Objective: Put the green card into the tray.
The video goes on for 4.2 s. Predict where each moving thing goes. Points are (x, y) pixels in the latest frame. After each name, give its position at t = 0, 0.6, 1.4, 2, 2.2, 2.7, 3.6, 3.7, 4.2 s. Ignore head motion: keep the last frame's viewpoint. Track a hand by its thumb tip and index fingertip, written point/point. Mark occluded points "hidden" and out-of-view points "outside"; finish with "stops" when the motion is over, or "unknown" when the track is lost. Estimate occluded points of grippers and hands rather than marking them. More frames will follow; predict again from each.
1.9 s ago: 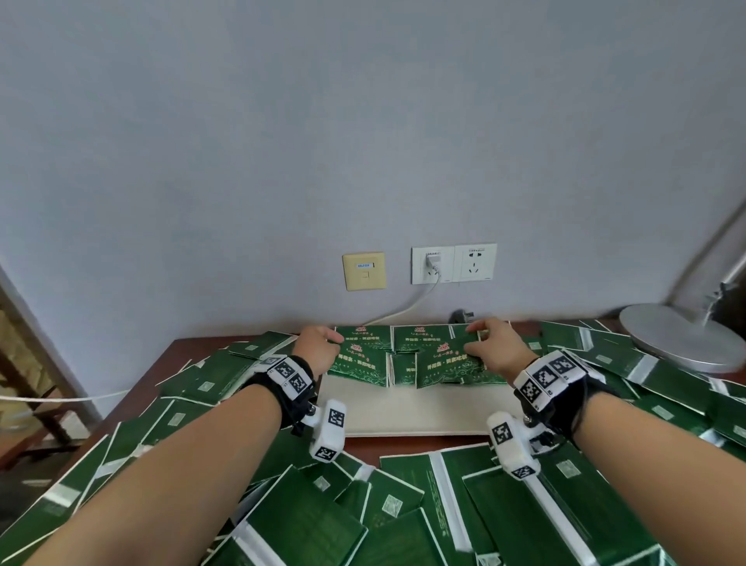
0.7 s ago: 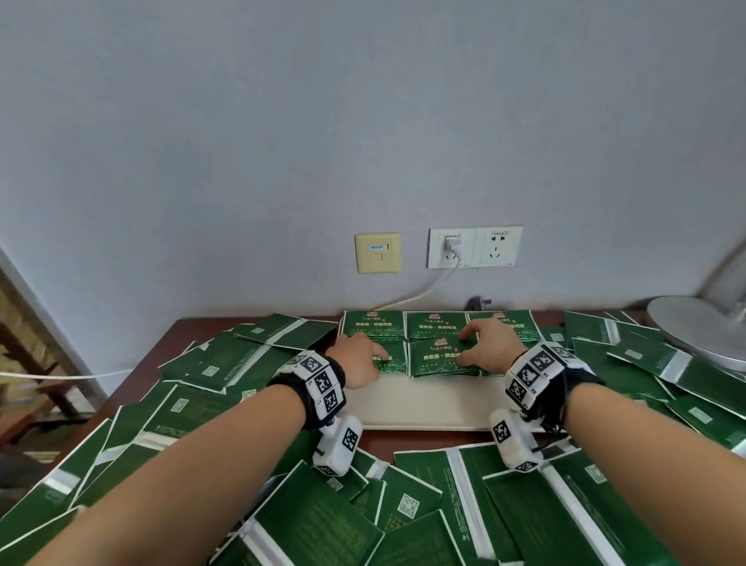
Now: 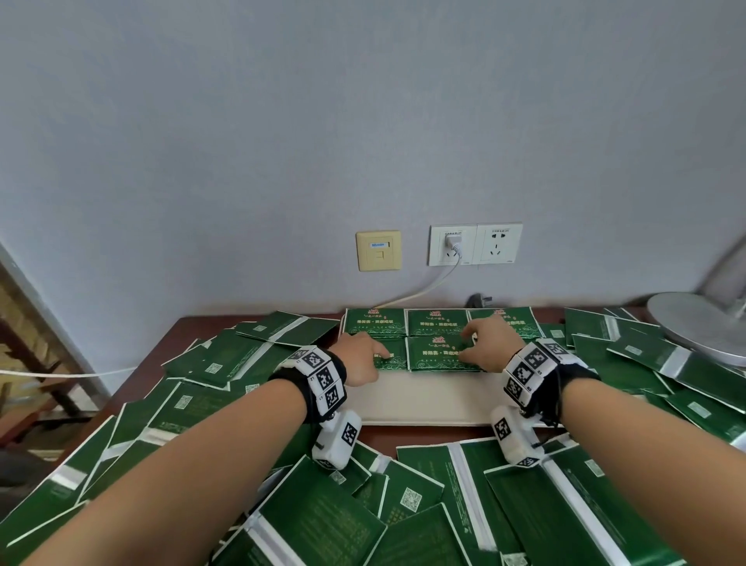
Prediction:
green card: (388, 352) (384, 361) (377, 376) stops
green card: (583, 512) (583, 512) (583, 512) (615, 500) (599, 532) (570, 503) (590, 485) (592, 487) (595, 499)
green card: (420, 541) (420, 541) (420, 541) (420, 541) (420, 541) (415, 537) (443, 470) (447, 469) (444, 463)
left hand: (370, 370)/(389, 353) (430, 391)/(439, 362) (473, 478)/(478, 449) (469, 501)/(475, 463) (460, 507)/(464, 469) (444, 564)/(445, 496) (520, 482)/(515, 467) (508, 483)/(499, 477) (475, 545)/(429, 494)
right hand: (459, 355)/(462, 338) (537, 372)/(530, 341) (596, 519)/(609, 459) (645, 466)/(616, 424) (557, 484)/(566, 463) (573, 525)/(579, 460) (598, 490)/(584, 427) (600, 494)/(586, 432) (603, 516)/(587, 463)

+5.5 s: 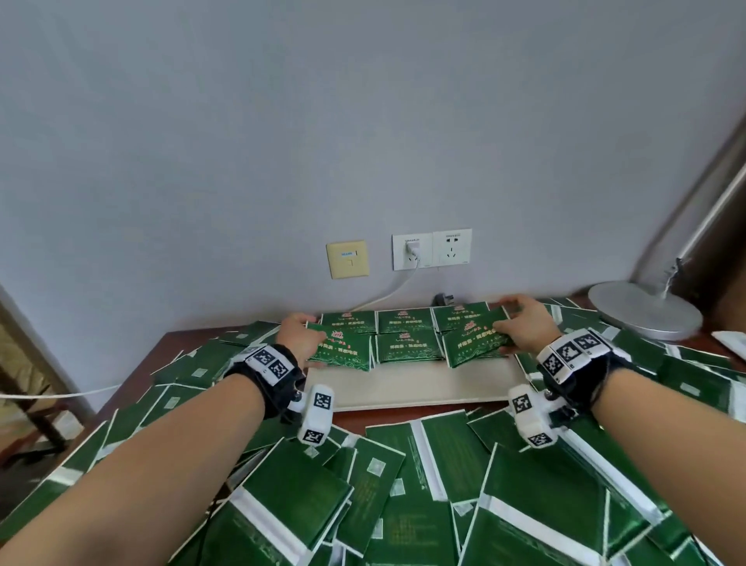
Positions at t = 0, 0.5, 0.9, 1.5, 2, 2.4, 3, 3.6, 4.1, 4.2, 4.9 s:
green card: (342, 348) (346, 348) (351, 348) (362, 347) (363, 346) (355, 349) (342, 352) stops
green card: (540, 517) (540, 517) (540, 517) (540, 517) (540, 517) (540, 517) (540, 517) (525, 525) (543, 470) (540, 476) (535, 508)
left hand: (326, 338)/(320, 321) (331, 343)/(322, 324) (337, 346)/(328, 328) (359, 366)/(363, 349) (359, 357)/(363, 341) (375, 361)/(380, 343) (428, 447)/(433, 423) (434, 485)/(440, 458) (432, 510)/(438, 482) (434, 514)/(438, 487) (432, 551)/(428, 502)
right hand: (491, 329)/(494, 307) (488, 336)/(488, 324) (488, 342)/(489, 327) (473, 359)/(465, 335) (473, 348)/(471, 331) (488, 355)/(485, 333) (546, 480)/(546, 446) (558, 504)/(548, 465) (568, 440)/(548, 427) (558, 449)/(540, 438) (522, 492)/(520, 477)

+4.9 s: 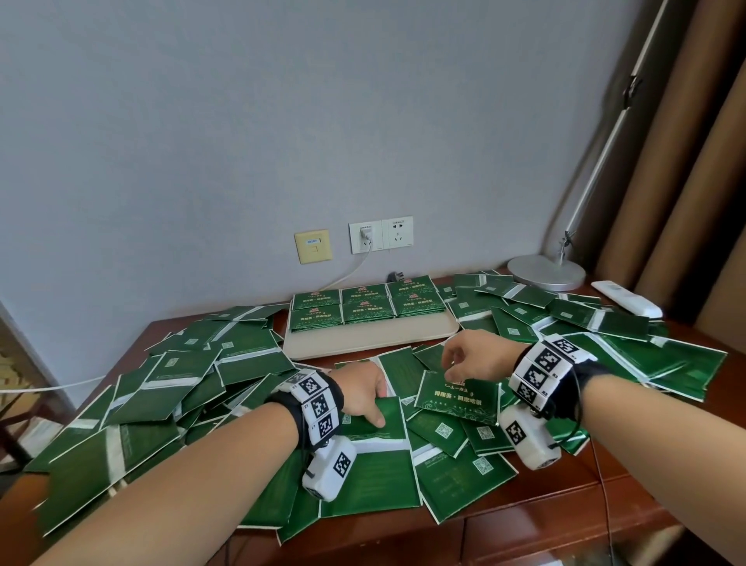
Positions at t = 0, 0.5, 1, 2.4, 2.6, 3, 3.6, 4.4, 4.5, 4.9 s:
green card: (458, 397) (471, 393) (473, 392) (441, 322) (435, 308) (424, 315) (416, 316) (412, 316) (411, 315) (423, 316)
green card: (369, 452) (409, 407) (414, 395) (378, 342) (360, 330) (365, 329) (380, 329) (385, 328) (385, 327) (380, 326)
left hand: (385, 424)/(382, 399) (398, 370)/(392, 360) (422, 363)/(414, 360) (365, 335)/(369, 321) (347, 321)/(352, 312) (351, 318)/(352, 311) (372, 332)/(377, 327) (375, 339)/(382, 330) (376, 337)/(382, 327) (394, 327)/(399, 319)
right hand: (442, 374)/(442, 368) (455, 370)/(453, 358) (463, 376)/(460, 362) (465, 314)/(441, 306) (454, 299)/(437, 287) (436, 308)/(430, 301) (426, 316)/(418, 308) (422, 331)/(416, 321) (423, 329)/(417, 317) (444, 320)/(439, 308)

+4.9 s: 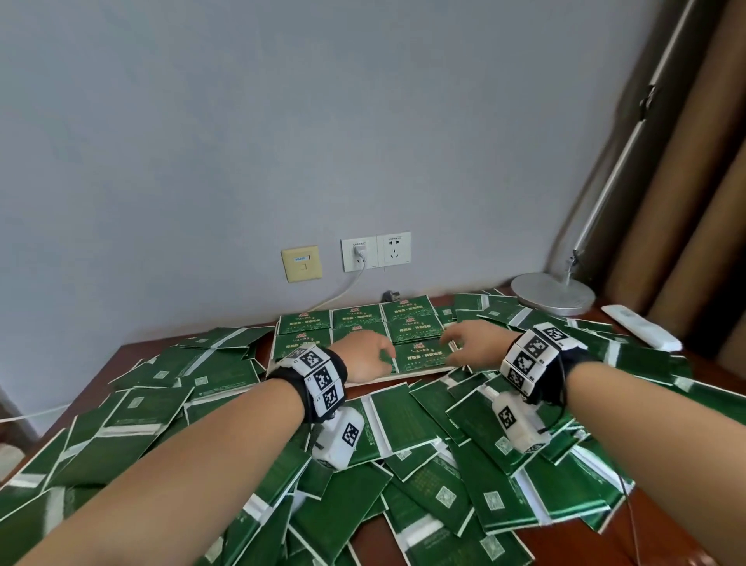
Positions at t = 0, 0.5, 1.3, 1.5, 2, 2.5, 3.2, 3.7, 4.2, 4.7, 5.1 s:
green card: (490, 422) (490, 422) (469, 415) (451, 405) (448, 377) (457, 411) (456, 418) (454, 423) (484, 371) (487, 365) (481, 377)
green card: (384, 424) (384, 424) (384, 424) (384, 424) (384, 424) (384, 424) (384, 424) (389, 422) (399, 389) (414, 415) (412, 415)
left hand: (389, 365)/(394, 354) (412, 414)/(418, 394) (375, 412)/(382, 393) (373, 412)/(380, 393) (376, 409)/(383, 392) (388, 410)/(398, 393) (398, 421)/(401, 385) (395, 414)/(402, 371) (381, 356)/(388, 343) (404, 438)/(402, 421) (410, 422)/(394, 391)
right hand: (445, 359)/(438, 343) (486, 418)/(457, 387) (449, 382)/(447, 376) (442, 368)/(452, 363) (480, 355)/(471, 338) (493, 424)/(482, 411) (464, 408)/(464, 392) (458, 427)/(459, 395) (492, 369)/(486, 347) (501, 367)/(493, 346) (496, 377)/(486, 353)

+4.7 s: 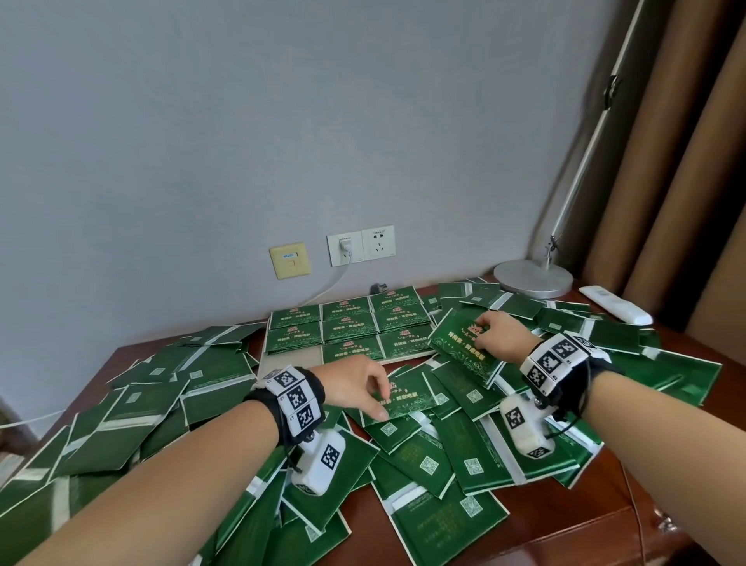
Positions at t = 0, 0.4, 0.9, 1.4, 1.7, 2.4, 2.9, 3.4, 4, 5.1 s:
green card: (467, 344) (461, 355) (452, 338) (400, 322) (369, 325) (351, 346) (343, 349) (342, 349) (353, 347) (353, 347)
green card: (400, 394) (400, 396) (397, 392) (329, 347) (289, 345) (297, 356) (305, 358) (308, 357) hidden (286, 361)
left hand: (390, 415)/(387, 400) (396, 401)/(382, 375) (387, 396)/(384, 368) (317, 345)/(312, 327) (277, 345)/(273, 329) (285, 350)/(274, 336) (296, 361)/(306, 353) (300, 370)/(311, 358) (326, 353)/(334, 344) (398, 394)/(393, 362)
right hand: (480, 345)/(473, 327) (476, 355)/(467, 334) (469, 345)/(450, 319) (414, 321)/(407, 304) (380, 319)/(379, 308) (359, 338)/(355, 327) (352, 349)/(346, 344) (354, 357)/(345, 347) (390, 342)/(385, 329) (456, 394)/(453, 365)

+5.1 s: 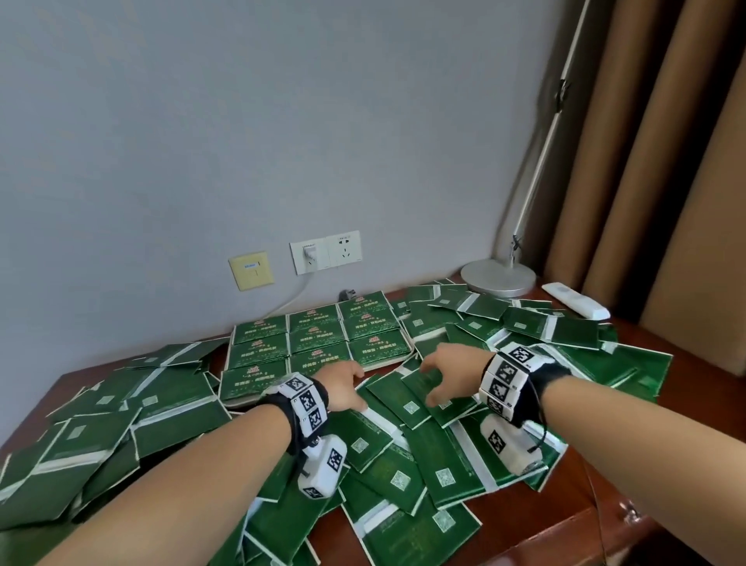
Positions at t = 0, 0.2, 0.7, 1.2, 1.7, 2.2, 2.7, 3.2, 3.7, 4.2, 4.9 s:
green card: (367, 431) (369, 429) (371, 418) (338, 410) (336, 399) (341, 417) (346, 416) (342, 412) (322, 373) (329, 387) (273, 362)
green card: (403, 397) (403, 397) (413, 391) (410, 394) (415, 382) (429, 396) (429, 399) (431, 403) (405, 362) (403, 373) (381, 336)
left hand: (369, 407)/(364, 373) (370, 408)/(362, 376) (360, 390)/(357, 385) (314, 394)/(324, 379) (298, 392)/(307, 369) (328, 403)/(337, 392) (339, 419)/(331, 390) (320, 406)/(331, 385) (291, 366)/(300, 350) (316, 390)/(313, 368) (253, 358)/(250, 348)
right hand: (427, 403)/(424, 372) (422, 419)/(421, 376) (433, 373)/(422, 361) (434, 372)/(433, 374) (420, 363)/(403, 368) (441, 374)/(432, 373) (427, 401)/(418, 361) (441, 375)/(422, 351) (432, 340)/(412, 322) (423, 350)/(407, 331) (402, 330)/(395, 314)

